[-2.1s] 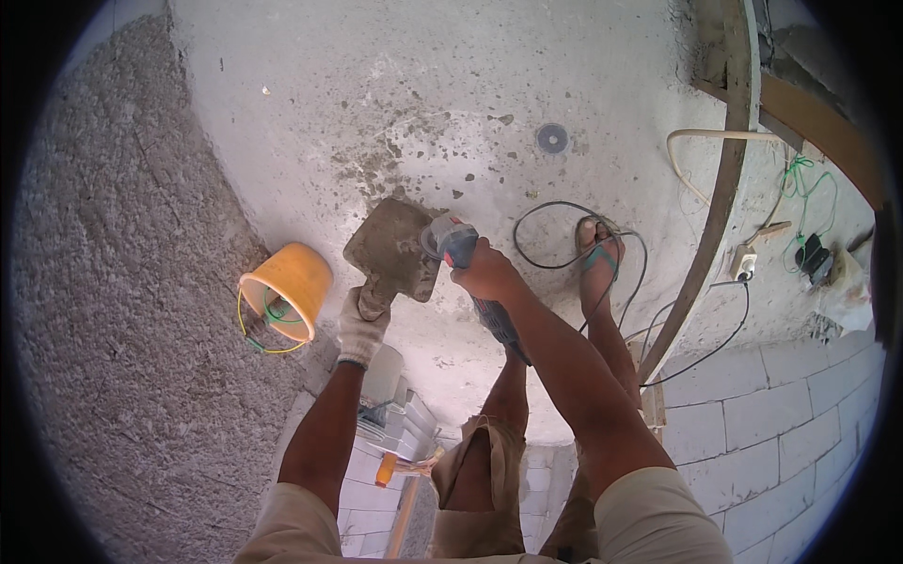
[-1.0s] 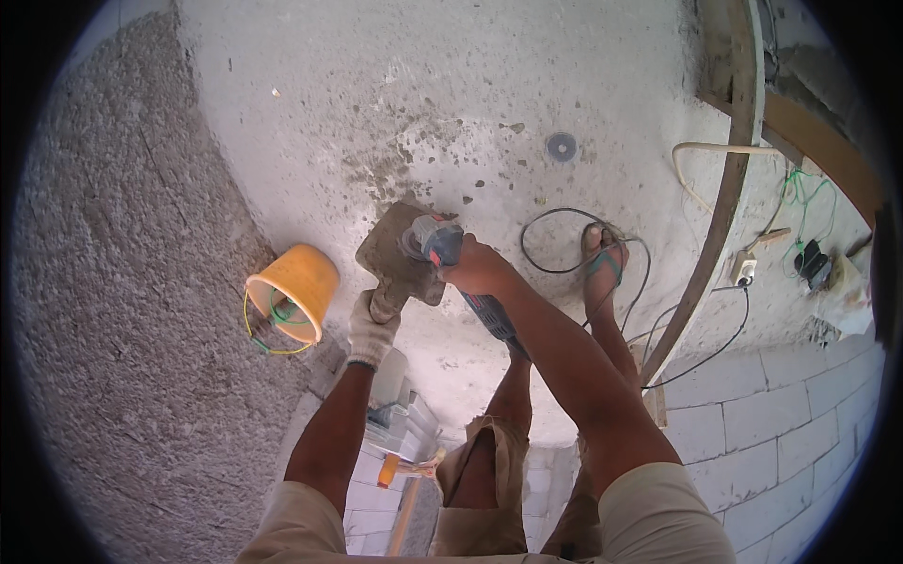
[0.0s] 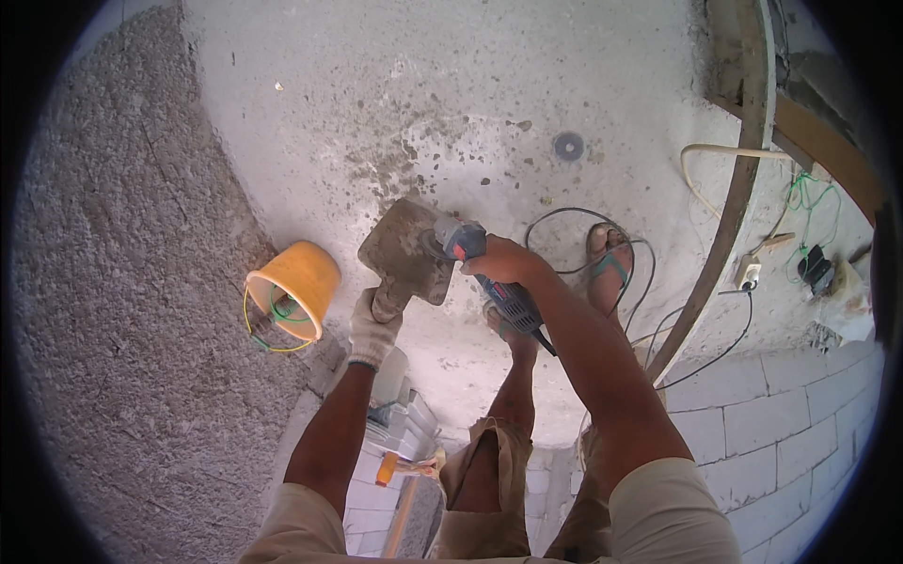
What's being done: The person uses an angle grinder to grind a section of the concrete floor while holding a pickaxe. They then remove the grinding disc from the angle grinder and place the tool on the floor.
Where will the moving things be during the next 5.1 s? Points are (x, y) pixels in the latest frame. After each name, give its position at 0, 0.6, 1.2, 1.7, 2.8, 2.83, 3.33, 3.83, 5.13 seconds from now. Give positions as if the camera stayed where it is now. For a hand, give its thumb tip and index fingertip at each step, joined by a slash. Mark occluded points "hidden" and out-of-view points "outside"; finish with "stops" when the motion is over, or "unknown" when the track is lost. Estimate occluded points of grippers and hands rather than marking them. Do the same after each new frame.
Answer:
blue corded angle grinder: (488, 268) (494, 263) (471, 250) (478, 257) (484, 255) (481, 255) (462, 252) (455, 248) (492, 259)
right hand: (463, 271)/(474, 256) (471, 261)/(477, 247) (451, 253)/(461, 239) (455, 256)/(475, 234) (458, 260)/(475, 233) (457, 259)/(474, 232) (441, 259)/(457, 225) (431, 256)/(452, 223) (468, 264)/(477, 245)

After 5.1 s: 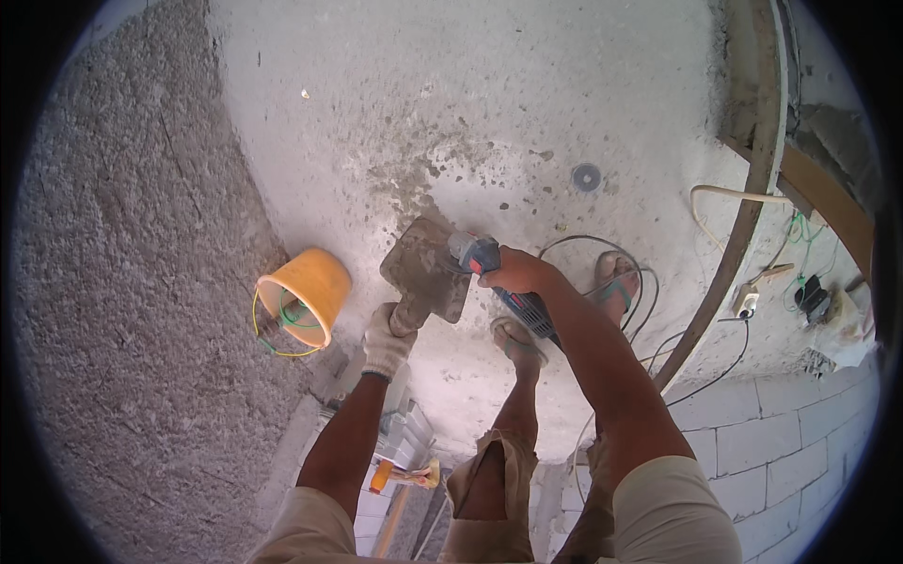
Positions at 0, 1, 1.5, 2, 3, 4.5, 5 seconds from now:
blue corded angle grinder: (504, 279) (477, 258) (489, 264) (488, 256) (471, 255) (514, 294) (507, 286)
right hand: (481, 283)/(490, 265) (459, 262)/(465, 247) (471, 266)/(480, 245) (469, 260)/(474, 247) (452, 262)/(454, 234) (496, 293)/(505, 273) (490, 287)/(508, 263)

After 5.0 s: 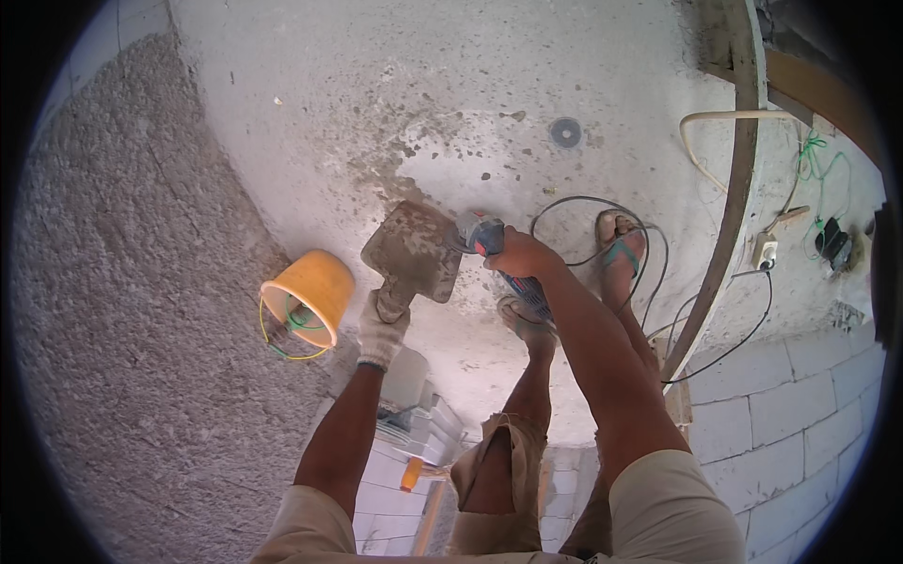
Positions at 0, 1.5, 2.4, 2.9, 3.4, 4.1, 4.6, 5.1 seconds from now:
blue corded angle grinder: (505, 262) (478, 261) (456, 247) (455, 225) (461, 229) (467, 243) (475, 241) (487, 246)
right hand: (486, 265)/(505, 239) (458, 265)/(477, 231) (435, 253)/(455, 219) (434, 235)/(452, 210) (441, 237)/(457, 217) (449, 251)/(469, 216) (453, 251)/(471, 223) (464, 248)/(477, 231)

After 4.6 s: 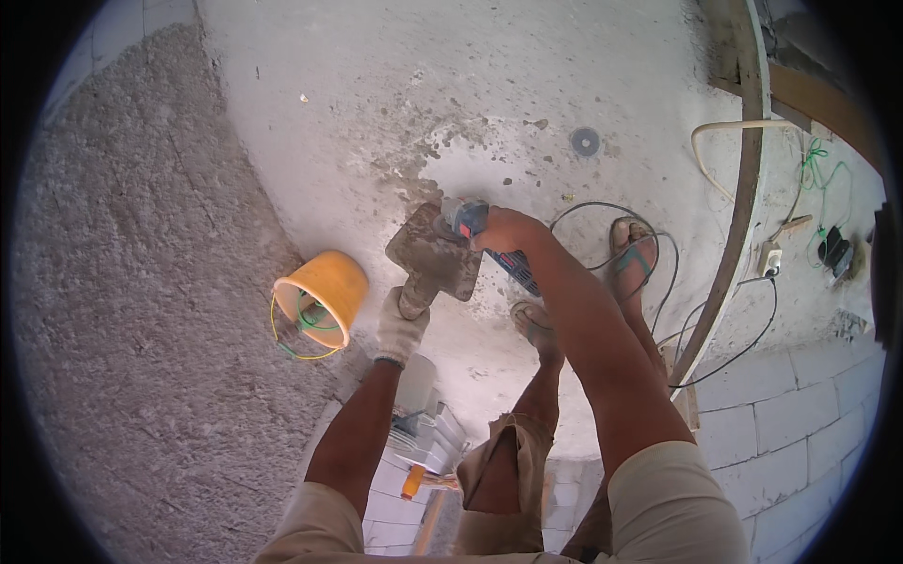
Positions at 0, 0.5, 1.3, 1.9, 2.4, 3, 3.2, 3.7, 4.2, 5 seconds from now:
blue corded angle grinder: (494, 244) (504, 249) (522, 299) (518, 325) (517, 323) (520, 323) (518, 315) (523, 305) stops
right hand: (473, 252)/(490, 227) (483, 250)/(495, 235) (506, 300)/(524, 272) (498, 331)/(522, 298) (496, 327)/(523, 295) (497, 327)/(524, 293) (497, 317)/(522, 285) stops

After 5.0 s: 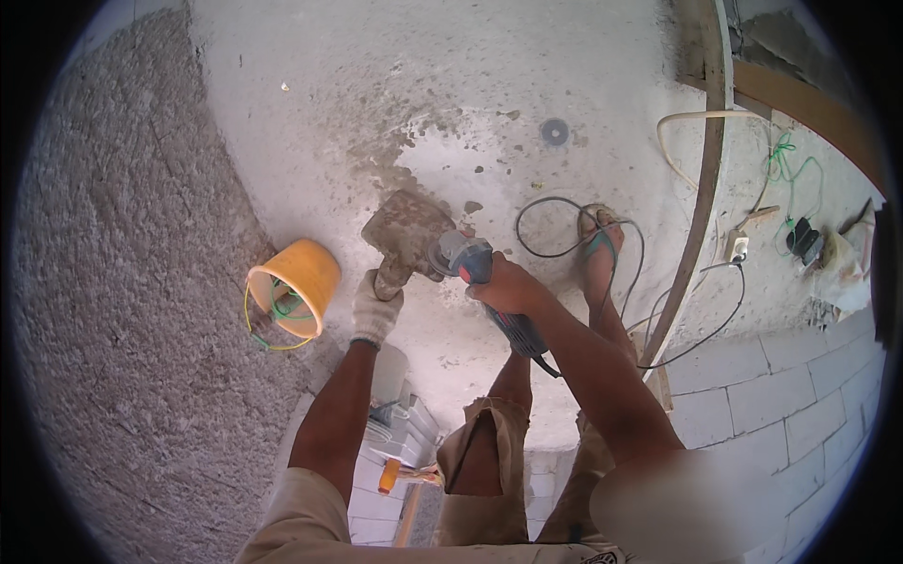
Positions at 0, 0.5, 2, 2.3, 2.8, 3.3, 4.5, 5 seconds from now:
blue corded angle grinder: (492, 290) (504, 303) (500, 315) (503, 292) (503, 305) (511, 318) (505, 281) (502, 290)
right hand: (471, 291)/(495, 264) (483, 306)/(505, 279) (480, 320)/(504, 291) (484, 291)/(498, 268) (482, 303)/(490, 287) (485, 319)/(493, 296) (484, 276)/(485, 269) (483, 293)/(496, 268)

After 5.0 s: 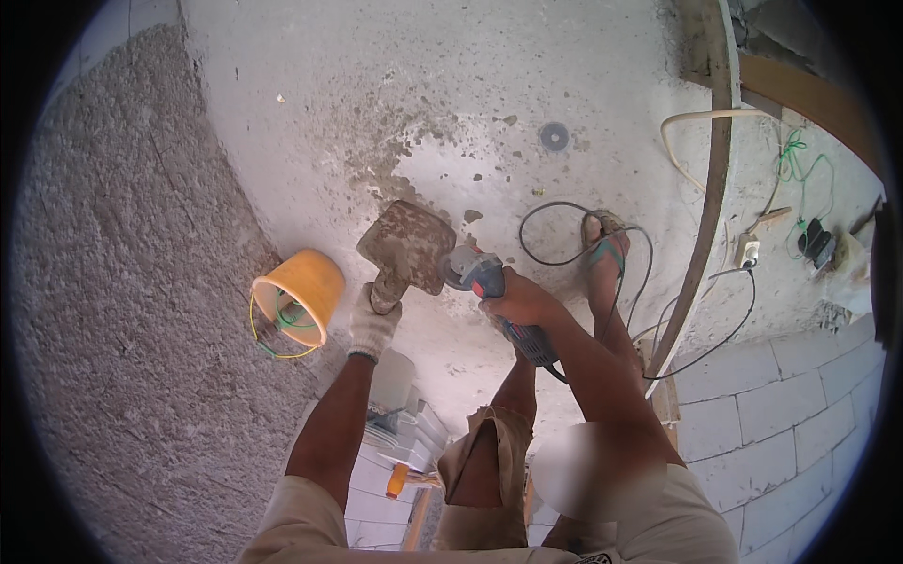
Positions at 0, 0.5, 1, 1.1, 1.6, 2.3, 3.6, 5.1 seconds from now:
blue corded angle grinder: (504, 302) (504, 289) (498, 289) (482, 287) (494, 286) (459, 273) (465, 313) (482, 282)
right hand: (483, 305)/(498, 278) (483, 291)/(503, 262) (479, 293)/(497, 264) (467, 294)/(487, 264) (473, 288)/(494, 262) (441, 279)/(460, 248) (448, 327)/(467, 281) (462, 290)/(477, 251)

